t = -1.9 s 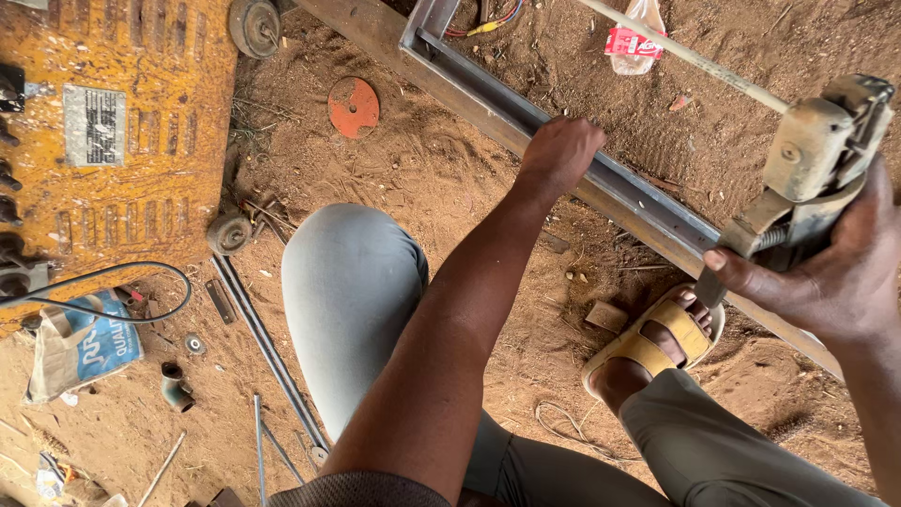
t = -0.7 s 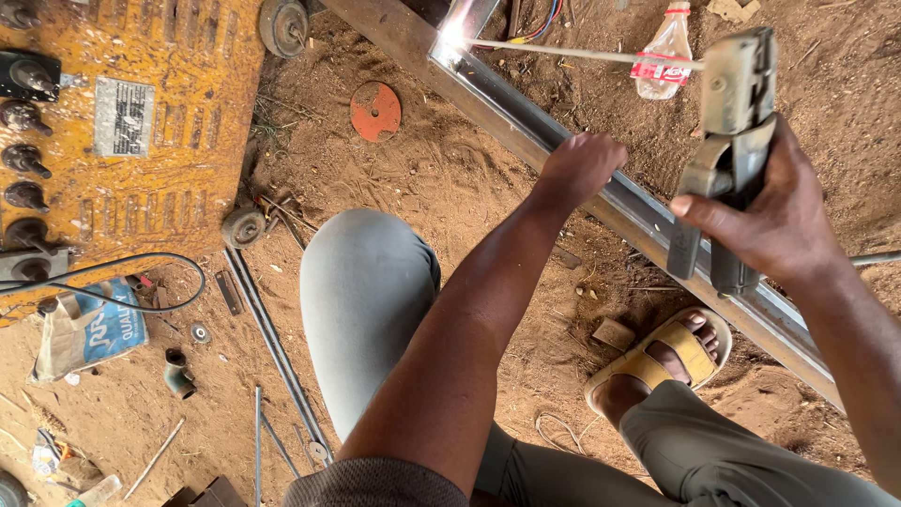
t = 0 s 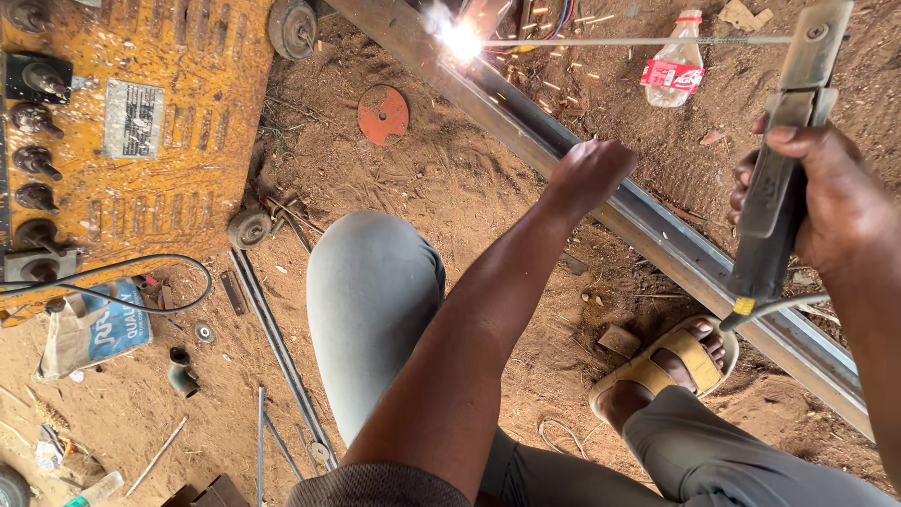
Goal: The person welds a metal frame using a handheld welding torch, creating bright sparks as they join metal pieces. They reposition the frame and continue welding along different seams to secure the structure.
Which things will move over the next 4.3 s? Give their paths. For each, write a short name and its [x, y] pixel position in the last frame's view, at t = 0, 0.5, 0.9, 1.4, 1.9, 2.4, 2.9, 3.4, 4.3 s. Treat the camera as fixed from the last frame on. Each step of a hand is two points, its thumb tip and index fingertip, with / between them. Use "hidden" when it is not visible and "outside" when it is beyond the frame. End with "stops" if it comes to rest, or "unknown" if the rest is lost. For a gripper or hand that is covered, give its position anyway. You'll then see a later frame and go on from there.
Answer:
welding electrode holder with rod: [786, 155] [778, 152] [783, 146] [790, 144] [776, 148] [786, 145] [788, 143] [777, 146] outside
left hand: [627, 159]/[615, 177] [621, 164]/[618, 172] [622, 163]/[619, 171] [623, 162]/[616, 173] [625, 162]/[622, 164] [625, 159]/[619, 171] [625, 161]/[621, 170] [622, 163]/[615, 174] [549, 161]/[563, 140]
right hand: [766, 143]/[762, 130] [748, 154]/[764, 117] [757, 142]/[763, 120] [762, 140]/[765, 116] [736, 171]/[771, 130] [744, 154]/[774, 109] [751, 154]/[777, 112] [731, 160]/[764, 106] outside

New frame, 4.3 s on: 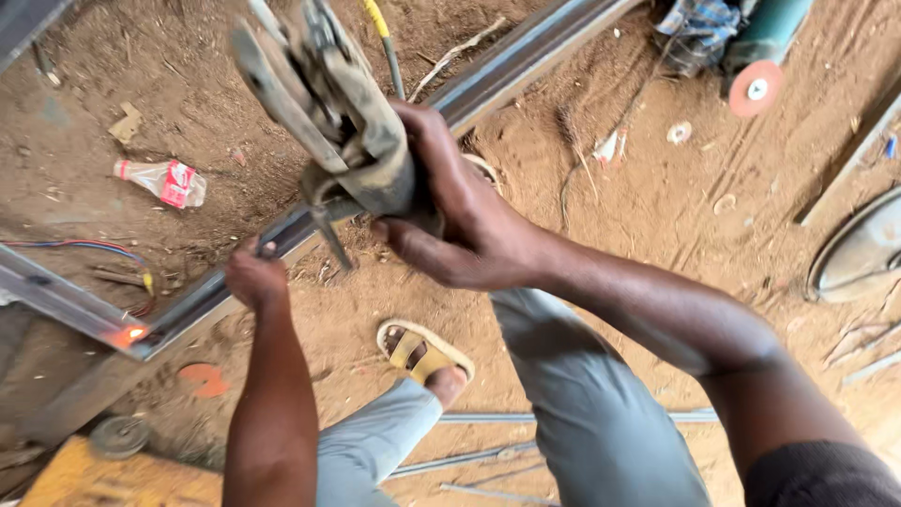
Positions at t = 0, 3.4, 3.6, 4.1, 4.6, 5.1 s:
welding electrode holder with rod: [345, 127] outside outside outside outside outside
left hand: [270, 246]/[252, 231] outside outside outside outside outside
right hand: [381, 235]/[379, 111] outside outside outside outside outside

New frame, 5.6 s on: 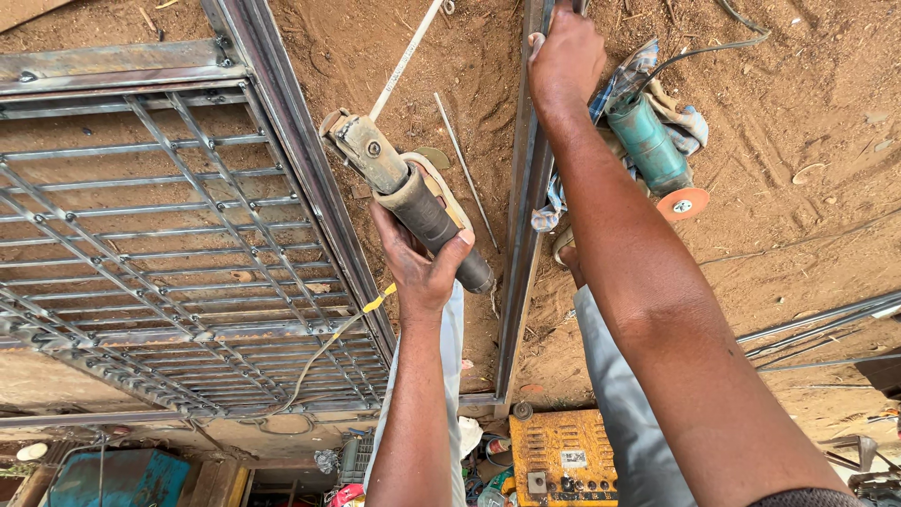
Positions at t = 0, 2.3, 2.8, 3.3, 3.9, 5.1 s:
welding electrode holder with rod: [404, 193] [342, 376] [387, 369] [394, 363] [415, 360] [517, 320]
left hand: [466, 233]/[403, 180] [377, 381]/[341, 350] [419, 373]/[383, 348] [430, 371]/[390, 344] [469, 376]/[403, 348] [527, 342]/[487, 321]
right hand: [538, 15]/outside [514, 206]/[532, 209] unknown

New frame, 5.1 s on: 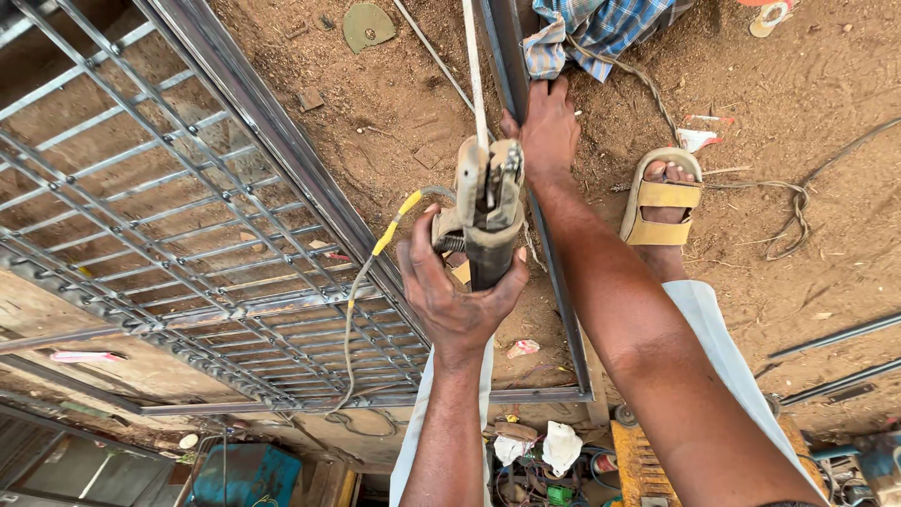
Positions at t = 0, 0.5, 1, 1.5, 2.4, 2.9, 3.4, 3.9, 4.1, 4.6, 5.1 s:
welding electrode holder with rod: [489, 211] [549, 198] [527, 194] [572, 181] [572, 179] [573, 179] [572, 177] [473, 253] [425, 227] [378, 248] [342, 300]
left hand: [518, 250]/[434, 210] [549, 246]/[483, 194] [545, 238]/[463, 190] [566, 237]/[499, 177] [568, 237]/[499, 176] [566, 236]/[498, 175] [564, 237]/[496, 174] [522, 232]/[431, 229] [492, 238]/[390, 237] [459, 264]/[357, 262] [429, 310]/[331, 322]
right hand: [505, 119]/[539, 85] [506, 118]/[539, 86] [504, 115]/[538, 79] [507, 116]/[535, 74] [504, 118]/[539, 74] [504, 119]/[538, 81] [506, 120]/[542, 81] [505, 116]/[540, 84] [505, 116]/[545, 85] [530, 148]/[583, 107] [554, 219]/[594, 198]

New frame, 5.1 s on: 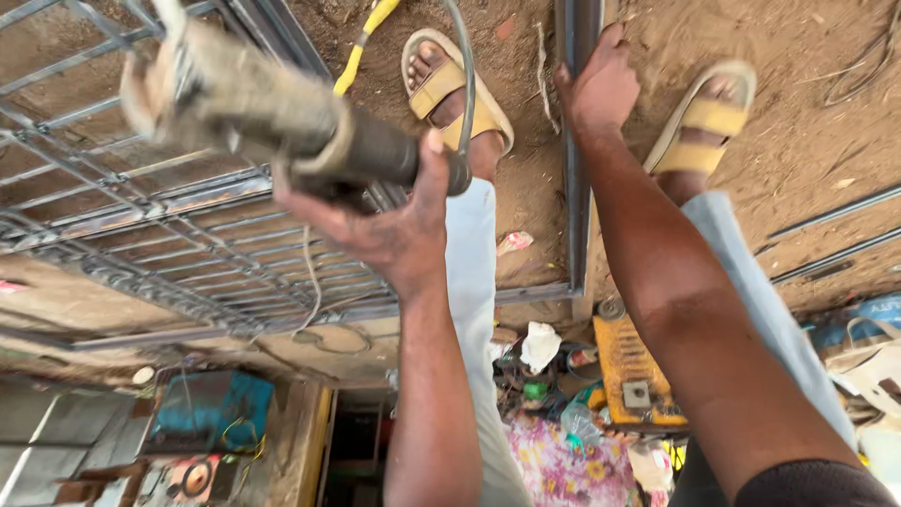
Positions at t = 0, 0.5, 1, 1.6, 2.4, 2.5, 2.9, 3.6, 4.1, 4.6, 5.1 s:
welding electrode holder with rod: [289, 127] [447, 279] [571, 206] [603, 149] [610, 140] [611, 132] [634, 125] [651, 117] [662, 111] [672, 109] [674, 108]
left hand: [431, 143]/[277, 170] [513, 264]/[419, 304] [555, 230]/[516, 205] [578, 193]/[539, 152] [598, 186]/[547, 146] [598, 182]/[548, 139] [603, 182]/[566, 131] [611, 181]/[579, 124] [617, 178]/[590, 120] [624, 180]/[597, 119] [625, 180]/[598, 118]
right hand: [563, 70]/[617, 35] [556, 45]/[605, 7] [553, 50]/[589, 18] [546, 49]/[582, 17] [543, 52]/[572, 29] [548, 56]/[577, 32] [539, 61]/[580, 32] [537, 61]/[575, 31] stops

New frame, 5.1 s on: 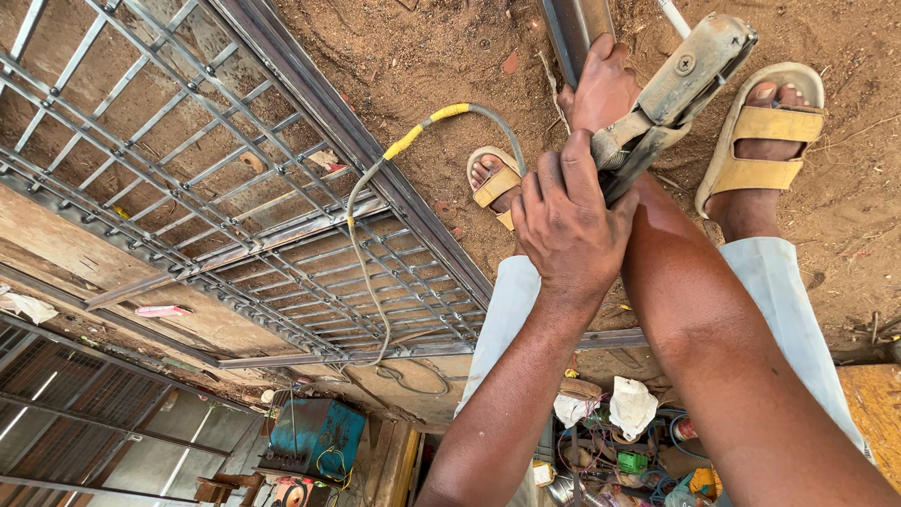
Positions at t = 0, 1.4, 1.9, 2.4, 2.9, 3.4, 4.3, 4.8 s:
welding electrode holder with rod: [669, 108] [673, 97] [562, 191] [443, 305] [434, 286] [452, 280] [498, 282] [575, 301]
left hand: [633, 194]/[577, 128] [640, 187]/[586, 121] [583, 228]/[495, 205] [507, 304]/[424, 311] [491, 297]/[425, 295] [506, 293]/[445, 292] [550, 303]/[482, 296] [593, 316]/[529, 304]

